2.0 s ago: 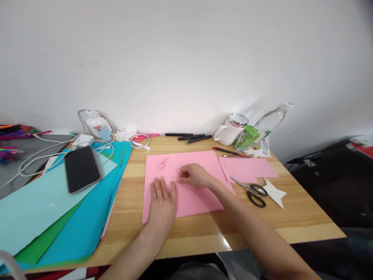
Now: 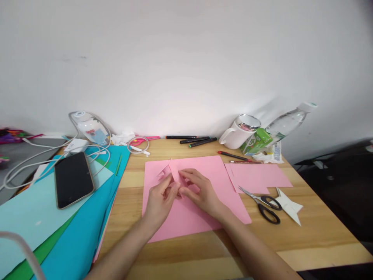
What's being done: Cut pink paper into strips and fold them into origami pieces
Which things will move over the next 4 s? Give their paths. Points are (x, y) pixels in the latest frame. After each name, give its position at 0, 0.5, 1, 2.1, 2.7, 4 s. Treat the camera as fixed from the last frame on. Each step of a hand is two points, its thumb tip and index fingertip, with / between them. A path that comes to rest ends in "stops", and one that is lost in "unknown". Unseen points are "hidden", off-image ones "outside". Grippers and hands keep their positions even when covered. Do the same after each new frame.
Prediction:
small pink paper square: (175, 176) (177, 173) (176, 181) (189, 182) (180, 185) (180, 192)
left hand: (179, 183)/(181, 176) (179, 183)/(174, 168) (176, 181)/(175, 178) (186, 203)/(189, 175) (178, 182)/(177, 168) (180, 187)/(178, 190)
right hand: (181, 189)/(178, 172) (182, 191)/(179, 173) (189, 177)/(196, 189) (193, 173)/(192, 161) (188, 180)/(191, 173) (186, 184)/(186, 188)

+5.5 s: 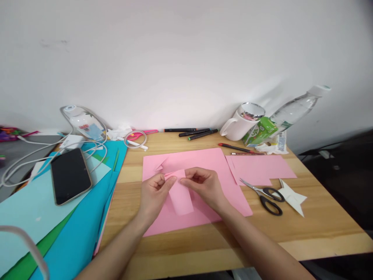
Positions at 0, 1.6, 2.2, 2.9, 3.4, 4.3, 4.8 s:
small pink paper square: (180, 193) (177, 188) (179, 179) (178, 179) (178, 180) (178, 183) (177, 185)
left hand: (175, 177)/(162, 192) (177, 177)/(173, 180) (189, 190)/(190, 188) (189, 192)/(186, 191) (190, 194)/(186, 191) (178, 179)/(169, 191) (177, 178)/(163, 192)

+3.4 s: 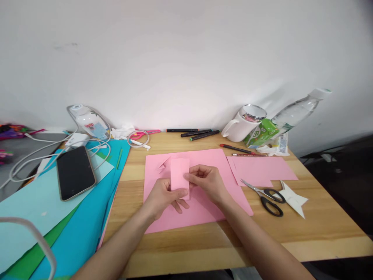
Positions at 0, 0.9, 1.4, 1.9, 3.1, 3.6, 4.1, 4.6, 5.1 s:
small pink paper square: (180, 178) (180, 182) (179, 183) (184, 207) (185, 195) (190, 181) (189, 181) (188, 177) (182, 175)
left hand: (191, 192)/(188, 190) (180, 178)/(171, 189) (179, 177)/(165, 189) (190, 194)/(171, 201) (185, 184)/(176, 197) (184, 184)/(181, 196) (180, 177)/(180, 175) (181, 179)/(185, 174) (188, 189)/(179, 161)
right hand: (186, 177)/(187, 176) (184, 179)/(187, 176) (184, 178)/(189, 179) (183, 192)/(180, 188) (187, 172)/(190, 178) (197, 162)/(197, 167) (198, 161)/(196, 163) (191, 186)/(185, 158) (183, 183)/(179, 161)

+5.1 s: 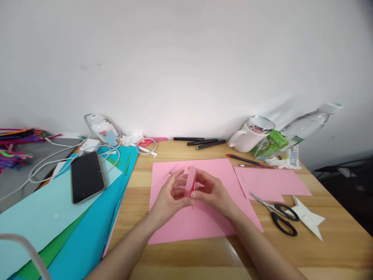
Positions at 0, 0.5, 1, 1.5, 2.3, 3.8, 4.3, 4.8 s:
small pink paper square: (191, 184) (185, 184) (188, 187) (189, 191) (186, 195) (189, 200) stops
left hand: (197, 199)/(187, 170) (185, 184)/(186, 177) (186, 185)/(186, 185) (186, 185)/(188, 189) (186, 187)/(188, 189) (188, 188)/(187, 194) (189, 189)/(188, 193) (191, 192)/(190, 189)
right hand: (192, 193)/(188, 170) (195, 184)/(195, 188) (198, 179)/(201, 185) (201, 177)/(197, 171) (195, 184)/(187, 172) (193, 184)/(191, 184) stops

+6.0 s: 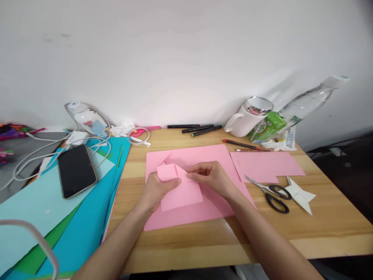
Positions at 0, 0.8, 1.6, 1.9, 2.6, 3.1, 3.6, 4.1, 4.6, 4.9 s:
small pink paper square: (180, 188) (181, 188) (179, 188) (178, 188) (181, 194) (183, 197) (182, 193) (179, 190) (176, 187) (183, 194)
left hand: (183, 180)/(181, 175) (181, 175)/(181, 175) (183, 179)/(179, 174) (182, 178)/(179, 175) (186, 187)/(185, 184) (189, 190)/(187, 188) (186, 184)/(184, 178) (183, 180)/(180, 175) (181, 178)/(178, 173) (188, 186)/(186, 180)
right hand: (189, 176)/(184, 172) (188, 177)/(187, 176) (189, 176)/(186, 174) (190, 178)/(187, 174) (186, 180)/(187, 181) (186, 177)/(195, 183) (185, 178)/(194, 184) (186, 175)/(192, 182) (186, 175)/(187, 181) (186, 175)/(188, 180)

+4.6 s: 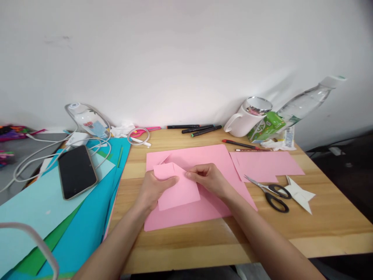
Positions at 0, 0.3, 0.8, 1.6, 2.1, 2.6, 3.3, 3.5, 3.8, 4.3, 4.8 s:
small pink paper square: (177, 187) (183, 194) (184, 195) (172, 181) (185, 184) (187, 185) (187, 186) (187, 187) (188, 188) (189, 190) (190, 193)
left hand: (181, 178)/(178, 173) (188, 186)/(186, 180) (189, 185)/(187, 178) (176, 172)/(170, 167) (166, 162)/(182, 165) (172, 163)/(184, 160) (174, 166)/(181, 161) (179, 169)/(185, 164) (182, 174)/(185, 164) (186, 174)/(192, 170) (185, 178)/(188, 172)
right hand: (187, 175)/(187, 181) (186, 175)/(188, 180) (188, 176)/(191, 180) (194, 166)/(194, 170) (191, 172)/(188, 171) (195, 175)/(182, 170) (192, 176)/(181, 173) (191, 177)/(180, 175) (190, 177)/(182, 174) (186, 181)/(185, 176) (189, 177)/(183, 174)

